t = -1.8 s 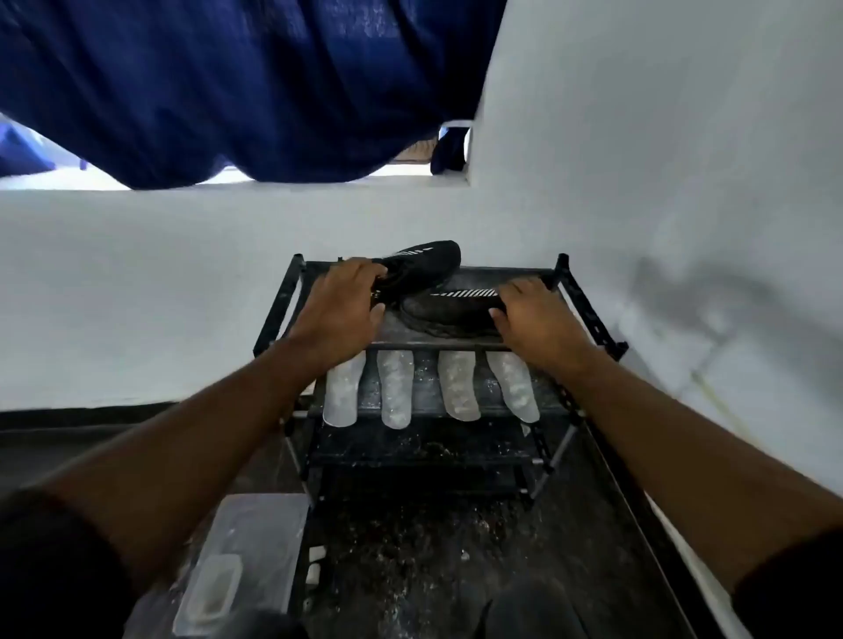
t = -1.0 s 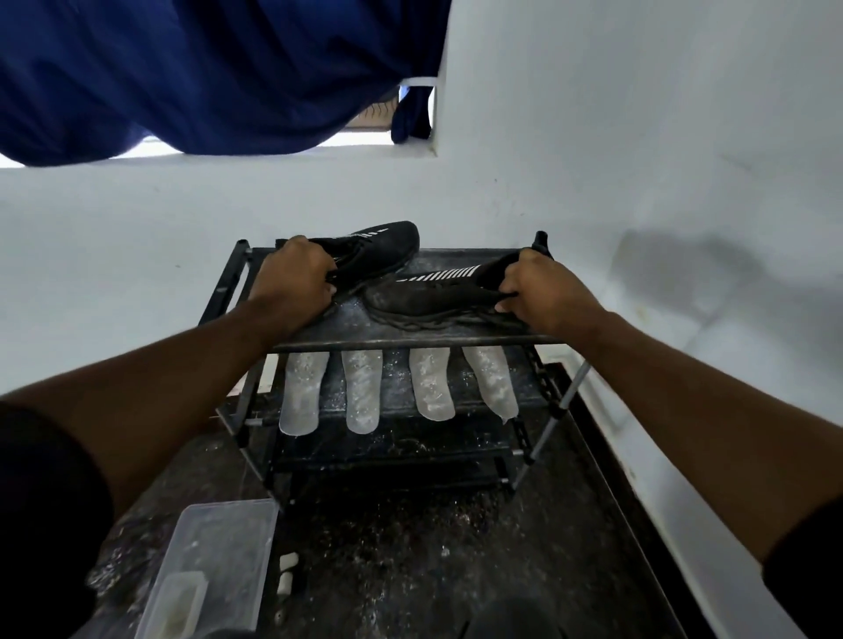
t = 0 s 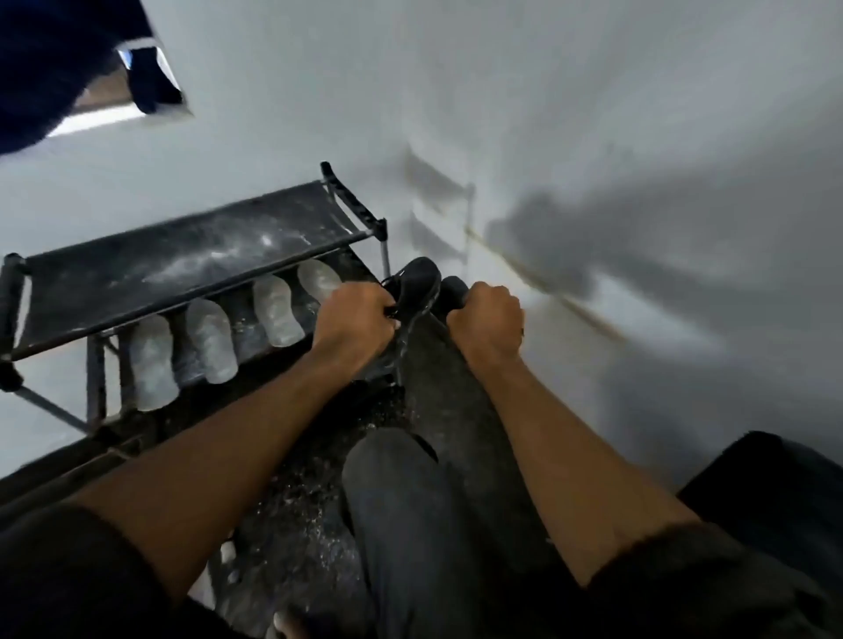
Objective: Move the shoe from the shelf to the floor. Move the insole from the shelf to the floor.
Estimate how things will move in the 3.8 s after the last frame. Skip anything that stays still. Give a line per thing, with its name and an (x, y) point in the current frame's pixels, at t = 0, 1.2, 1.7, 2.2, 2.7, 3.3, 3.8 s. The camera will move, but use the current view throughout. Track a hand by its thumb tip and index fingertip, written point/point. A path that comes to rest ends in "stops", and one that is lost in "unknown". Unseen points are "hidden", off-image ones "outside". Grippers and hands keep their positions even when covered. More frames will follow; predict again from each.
black sneaker with white stripes: (410, 298) (438, 397) (437, 400) (421, 424) stops
black sneaker with white stripes: (456, 300) (475, 406) (474, 406) (469, 412) stops
left hand: (398, 318)/(396, 303) (448, 423)/(453, 425) (446, 415)/(451, 415) (376, 350)/(385, 347) (222, 360)/(236, 344) (141, 406)/(156, 393) (120, 373)/(136, 366)
right hand: (470, 316)/(465, 314) (463, 415)/(460, 416) (457, 424)/(458, 424) (391, 353)/(394, 357) (262, 355)/(266, 355) (195, 367)/(210, 373) (223, 344)/(228, 347)

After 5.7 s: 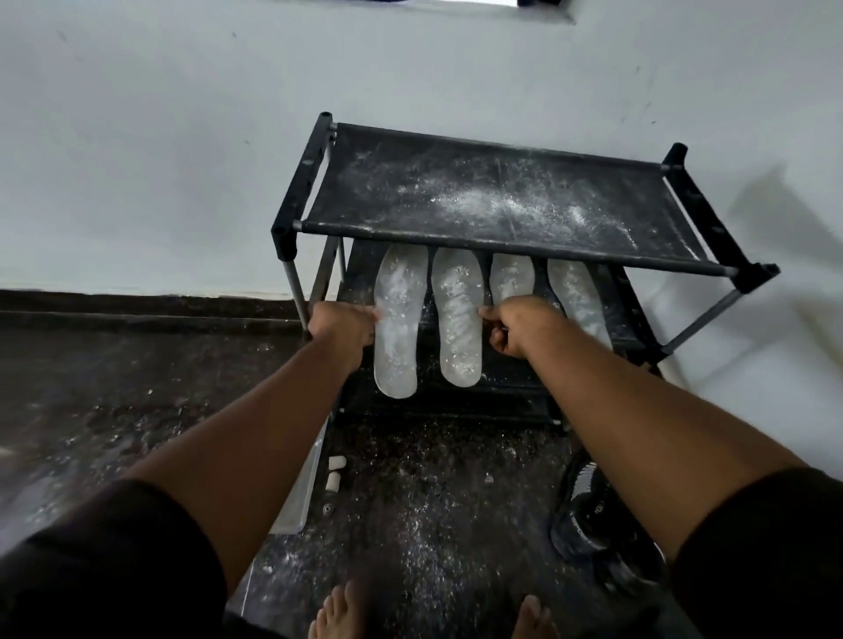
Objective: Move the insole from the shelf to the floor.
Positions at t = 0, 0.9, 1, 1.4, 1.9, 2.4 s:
grey powdered insole: (398, 319) (389, 478) (385, 477) (379, 486) stops
grey powdered insole: (458, 315) (445, 469) (439, 466) (422, 479) (415, 485) (413, 491)
left hand: (376, 315)/(371, 310) (379, 483)/(372, 488) (375, 477)/(366, 481) (343, 565)/(340, 544) (362, 575)/(349, 560) (370, 484)/(363, 483)
right hand: (477, 318)/(484, 317) (462, 474)/(463, 481) (456, 471)/(458, 479) (440, 486)/(437, 490) (430, 493)/(433, 495) (433, 490)/(438, 490)

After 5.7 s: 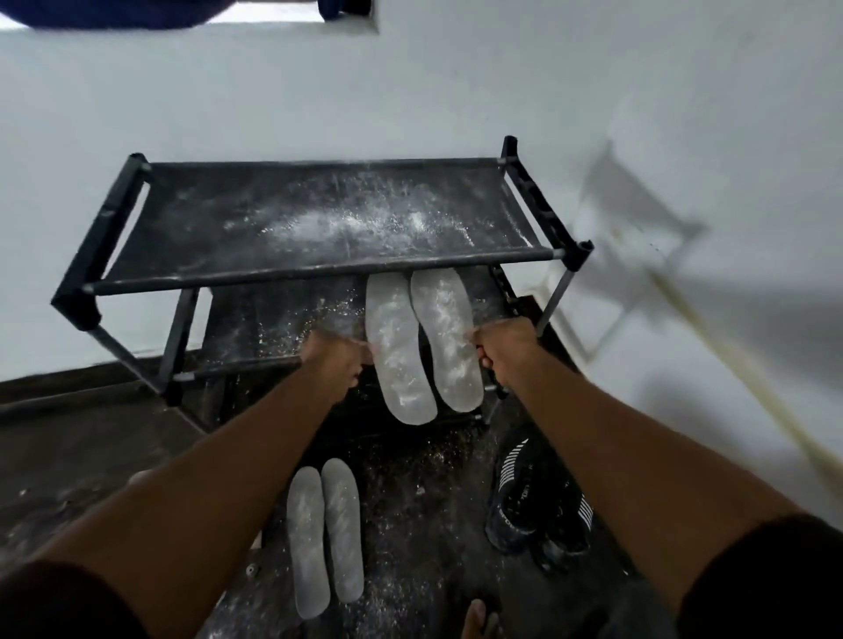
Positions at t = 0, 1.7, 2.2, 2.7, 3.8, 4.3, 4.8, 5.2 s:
grey powdered insole: (398, 347) (383, 507) (383, 513) (386, 511) (386, 504) stops
grey powdered insole: (448, 337) hidden (432, 502) (429, 501) stops
left hand: (369, 353)/(362, 351) (361, 513)/(365, 514) (365, 515)/(364, 516) (359, 508)/(363, 513) (319, 475)/(322, 484) (250, 527)/(254, 537) (264, 525)/(269, 533) (264, 530)/(270, 543)

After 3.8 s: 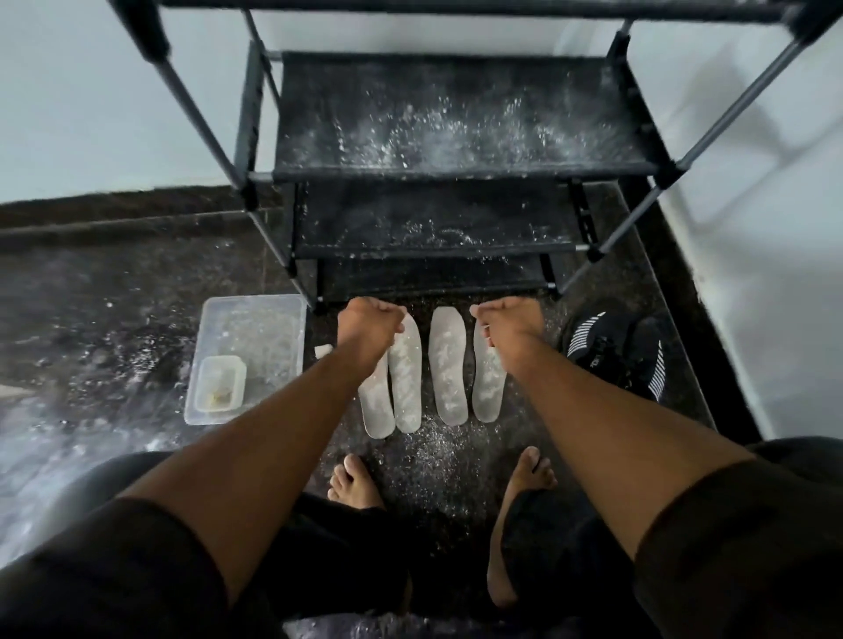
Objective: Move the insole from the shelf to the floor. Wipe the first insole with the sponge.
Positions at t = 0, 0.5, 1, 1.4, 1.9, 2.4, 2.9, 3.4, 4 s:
left hand: (399, 308)/(403, 317) (338, 342)/(342, 351) (348, 344)/(354, 352) (350, 348)/(355, 361) (338, 324)/(336, 338) (228, 350)/(227, 353) (196, 393)/(202, 386) (191, 410)/(195, 401) (191, 413)/(196, 400)
right hand: (472, 311)/(476, 313) (439, 321)/(445, 327) (432, 333)/(435, 335) (409, 326)/(414, 329) (367, 322)/(375, 327) (281, 329)/(288, 331) (227, 374)/(229, 373) (214, 382)/(214, 382) (207, 386)/(208, 390)

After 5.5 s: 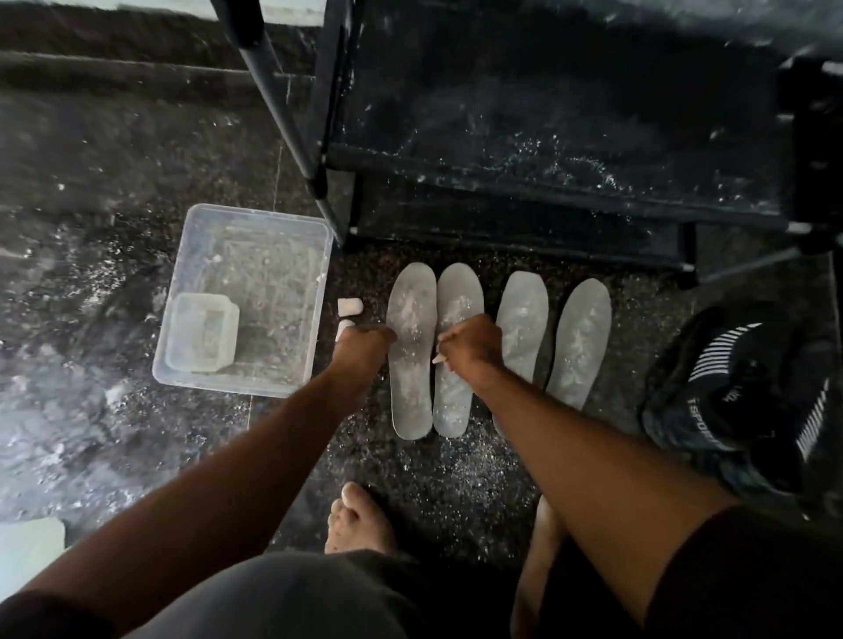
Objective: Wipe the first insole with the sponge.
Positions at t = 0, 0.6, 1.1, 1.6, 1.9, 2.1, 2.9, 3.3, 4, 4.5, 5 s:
grey powdered insole: (411, 349) (409, 349) (414, 341) (435, 314) (471, 286) (509, 267) (814, 277) outside (752, 199) (673, 14) outside
small beige sponge piece: (439, 358) (427, 351) (436, 337) (464, 310) (510, 275) (561, 254) outside outside outside hidden (724, 288)
left hand: (392, 340)/(391, 344) (384, 333)/(391, 333) (384, 318)/(388, 321) (395, 285)/(404, 292) (414, 257)/(424, 256) (451, 221)/(459, 224) unknown
right hand: (438, 345)/(441, 341) (424, 341)/(438, 340) (433, 327)/(445, 327) (458, 303)/(470, 303) (503, 270)/(517, 270) (558, 248)/(577, 248) unknown

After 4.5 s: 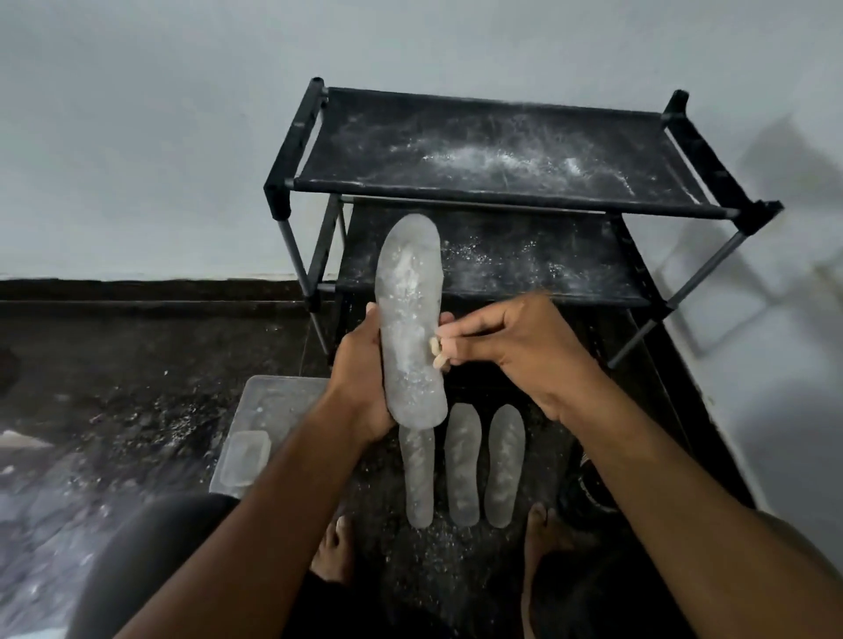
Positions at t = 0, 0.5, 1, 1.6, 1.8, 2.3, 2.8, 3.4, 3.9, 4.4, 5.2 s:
grey powdered insole: (411, 321) (412, 312) (419, 318) (438, 317) (425, 319) (426, 312) (429, 313) (417, 307) (430, 311) (418, 306) (411, 294)
small beige sponge piece: (439, 352) (417, 366) (409, 386) (410, 374) (409, 415) (409, 398) (400, 394) (412, 410) (402, 392) (398, 414) hidden
left hand: (382, 305)/(436, 317) (372, 304)/(439, 318) (382, 305)/(441, 323) (395, 309)/(452, 327) (383, 304)/(446, 325) (383, 300)/(449, 323) (387, 300)/(452, 321) (376, 297)/(451, 320) (389, 296)/(456, 319) (380, 293)/(463, 315) (374, 292)/(458, 312)
right hand: (445, 350)/(445, 332) (410, 377)/(411, 358) (409, 380)/(404, 389) (403, 374)/(401, 377) (402, 413)/(397, 410) (401, 394)/(399, 395) (395, 389)/(392, 394) (404, 409)/(398, 403) (395, 384)/(393, 392) (389, 410)/(387, 412) (408, 410)/(415, 413)

